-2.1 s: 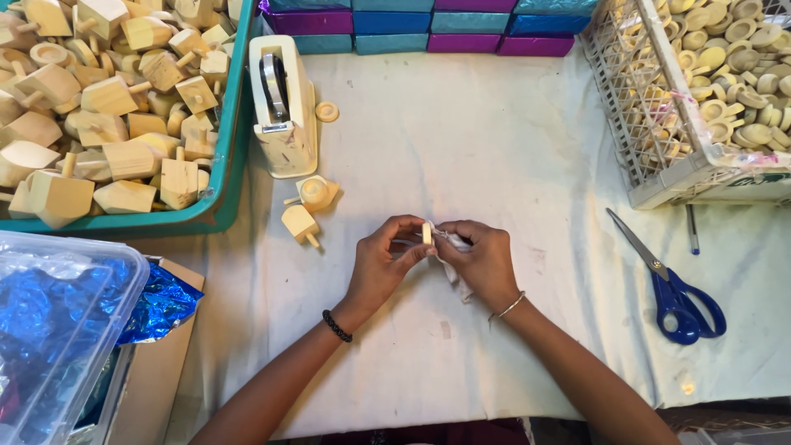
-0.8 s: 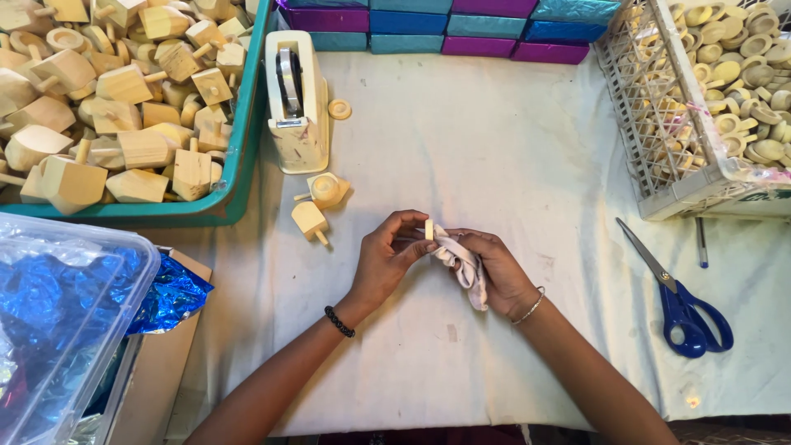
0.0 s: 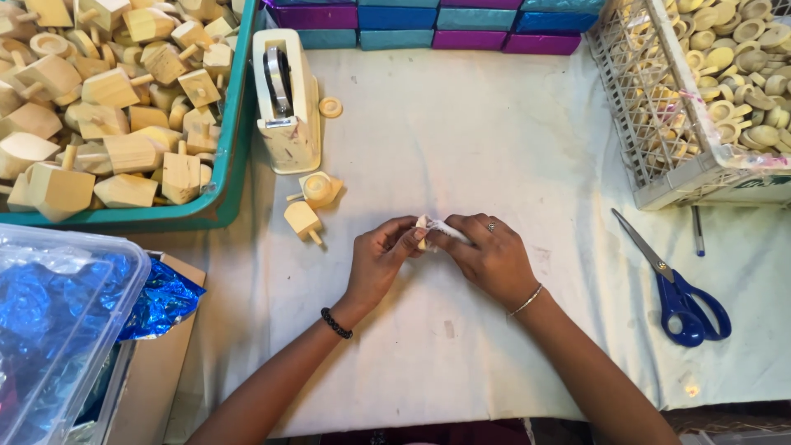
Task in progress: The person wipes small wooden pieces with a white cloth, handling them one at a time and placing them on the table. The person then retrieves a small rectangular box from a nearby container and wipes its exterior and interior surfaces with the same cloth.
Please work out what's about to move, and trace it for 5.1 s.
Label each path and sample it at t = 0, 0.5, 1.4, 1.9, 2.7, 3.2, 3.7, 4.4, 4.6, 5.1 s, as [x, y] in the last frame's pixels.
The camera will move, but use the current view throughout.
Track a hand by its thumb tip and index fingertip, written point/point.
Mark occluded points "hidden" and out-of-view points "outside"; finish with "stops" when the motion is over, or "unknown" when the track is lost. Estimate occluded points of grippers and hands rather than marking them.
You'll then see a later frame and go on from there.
white cloth: [442, 230] [436, 226] [441, 244] [448, 246] [446, 232] [437, 234] [454, 267] [438, 261] [434, 250] [429, 261]
small round wooden disc: [421, 231] [427, 230] [430, 243] [437, 244] [431, 237] [421, 233] [428, 242] [422, 234] [421, 237] [417, 231]
left hand: [420, 232]/[422, 222] [425, 241]/[429, 220] [431, 248]/[433, 231] [435, 262]/[438, 235] [440, 257]/[428, 224] [424, 246]/[423, 225] [428, 256]/[428, 222] [421, 248]/[423, 224] [417, 240]/[424, 228] [413, 235]/[421, 223]
right hand: [450, 243]/[429, 232] [454, 241]/[445, 219] [445, 245]/[441, 218] [456, 251]/[440, 222] [452, 244]/[446, 222] [444, 255]/[440, 241] [454, 256]/[438, 247] [446, 256]/[432, 240] [449, 254]/[434, 239] [442, 260]/[425, 236]

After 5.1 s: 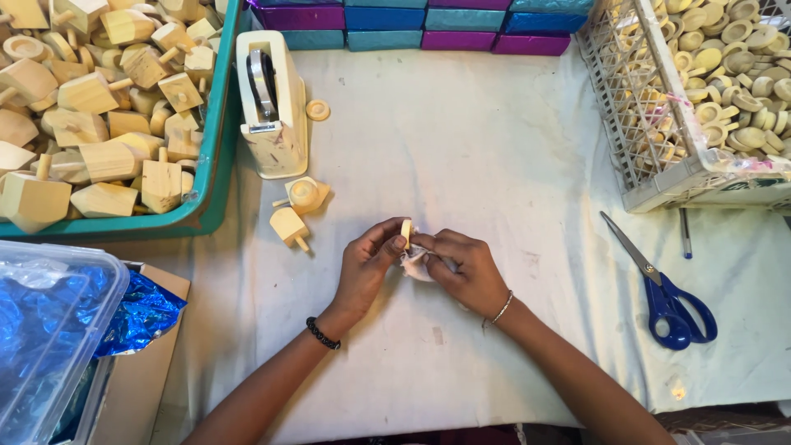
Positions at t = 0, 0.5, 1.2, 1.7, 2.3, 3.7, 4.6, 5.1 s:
white cloth: [418, 263] [432, 244] [438, 246] [449, 273] [460, 261] [431, 263] [431, 241] [437, 270]
small round wooden disc: [405, 232] [410, 232] [425, 248] [433, 252] [418, 238] [415, 243] [414, 249] [421, 250]
left hand: [401, 237]/[409, 224] [401, 240]/[415, 225] [425, 264]/[427, 232] [421, 263]/[431, 237] [414, 253]/[419, 222] [408, 246]/[419, 231] [412, 249]/[418, 240] [428, 268]/[419, 233]
right hand: [431, 261]/[413, 238] [441, 243]/[425, 227] [435, 247]/[433, 230] [440, 248]/[430, 250] [459, 231]/[443, 239] [442, 259]/[427, 246] [447, 254]/[425, 240] [443, 259]/[431, 249]

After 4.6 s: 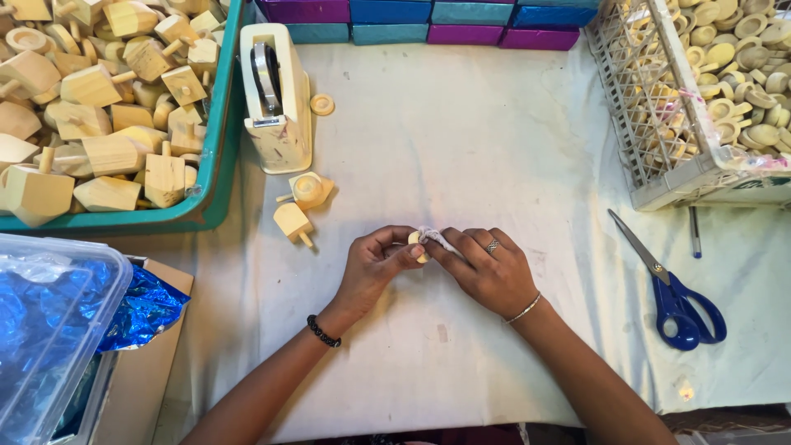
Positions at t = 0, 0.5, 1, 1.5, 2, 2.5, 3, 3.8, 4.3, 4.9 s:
white cloth: [435, 239] [441, 268] [463, 271] [462, 272] [444, 269] [445, 239] [452, 238] [438, 249] [433, 258] [444, 270]
small round wooden disc: [418, 246] [425, 247] [428, 253] [422, 244] [420, 237] [418, 242] [421, 230] [418, 233] [416, 243] [436, 277]
left hand: [416, 247]/[422, 238] [432, 266]/[424, 231] [425, 264]/[432, 239] [423, 257]/[425, 229] [422, 254]/[422, 229] [416, 243]/[422, 235] [423, 249]/[424, 213] [406, 235]/[414, 218] [395, 245]/[413, 221] [414, 270]/[422, 268]
right hand: [452, 253]/[430, 238] [448, 257]/[435, 247] [458, 246]/[439, 240] [459, 246]/[438, 241] [455, 260]/[431, 251] [453, 254]/[430, 243] [460, 239]/[445, 224] [440, 246]/[435, 231] [429, 257]/[429, 241] [435, 251]/[432, 257]

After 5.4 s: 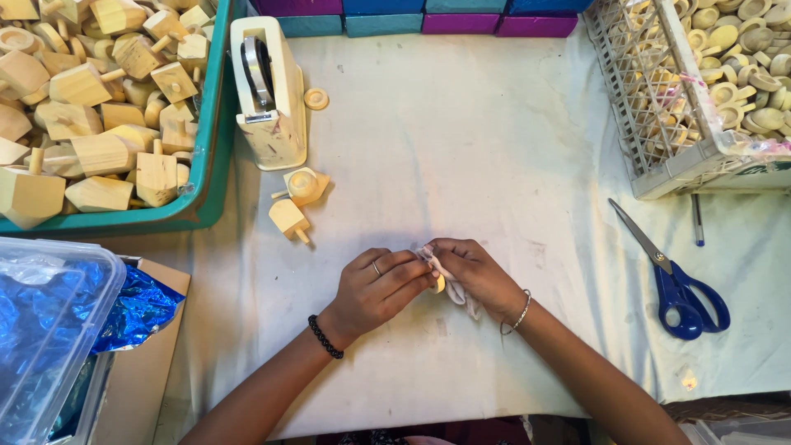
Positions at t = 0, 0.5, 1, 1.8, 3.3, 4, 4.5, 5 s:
white cloth: [449, 277] [437, 273] [440, 269] [421, 267] [411, 277] [415, 164] [405, 180] [399, 182]
small round wooden disc: [438, 282] [414, 249] [422, 264] [281, 191] [278, 207] stops
small round wooden disc: [316, 99] [316, 99] [316, 99] [316, 99] hidden [393, 175] stops
left hand: [426, 281]/[431, 276] [400, 248]/[408, 237] [404, 256]/[416, 250] [283, 173]/[278, 165] [329, 105]/[311, 92] [407, 191]/[397, 145] [402, 195]/[388, 150] [401, 202]/[397, 152]
right hand: [433, 250]/[419, 263] [429, 258]/[415, 262] [433, 253]/[418, 250] [420, 260]/[409, 254] [413, 270]/[404, 261] [429, 163]/[419, 151] [409, 189]/[401, 174] [409, 193]/[401, 177]

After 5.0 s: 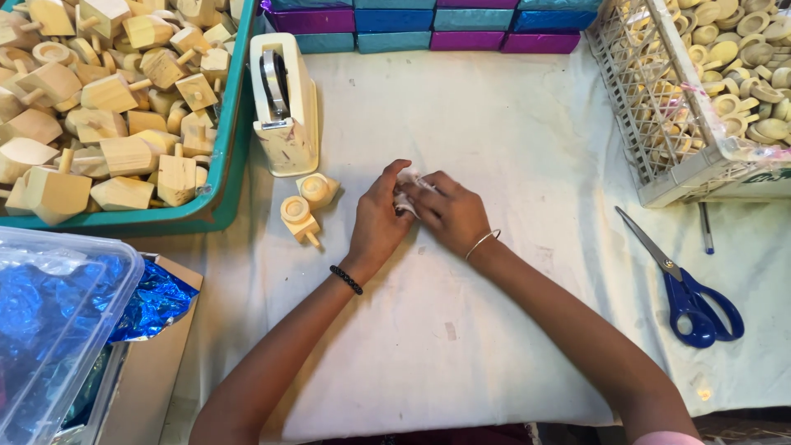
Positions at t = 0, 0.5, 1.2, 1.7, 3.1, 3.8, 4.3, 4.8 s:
white cloth: [408, 190] [424, 192] [427, 183] [432, 192] [428, 180] [438, 197] [454, 192] [451, 196]
small round wooden disc: [406, 185] [407, 185] [411, 184] [417, 188] [412, 189] [418, 189] [355, 193] [304, 188]
left hand: [410, 210]/[406, 162] [409, 194]/[395, 155] [406, 191]/[408, 170] [408, 191]/[414, 176] [405, 181]/[417, 197] [423, 208]/[412, 176] [365, 210]/[349, 183] [316, 200]/[303, 191]
right hand: [417, 202]/[409, 186] [427, 192]/[421, 177] [437, 177]/[433, 164] [438, 178]/[427, 182] [431, 196]/[420, 184] [444, 194]/[431, 182] [455, 177]/[448, 170] [453, 181]/[445, 175]

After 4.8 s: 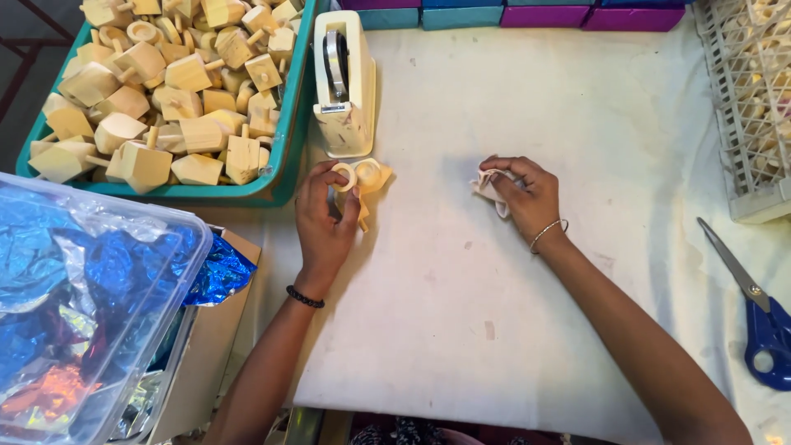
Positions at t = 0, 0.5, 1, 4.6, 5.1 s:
white cloth: [491, 190] [486, 192] [484, 195] hidden [515, 191]
small round wooden disc: [342, 177] [350, 180] [350, 182] [376, 145] [376, 145]
small rectangular cardboard box: hidden hidden hidden [225, 435] [261, 434]
left hand: [354, 189]/[342, 180] [359, 195]/[349, 184] [358, 196]/[351, 182] [247, 444]/[226, 434] [247, 384]/[240, 390]

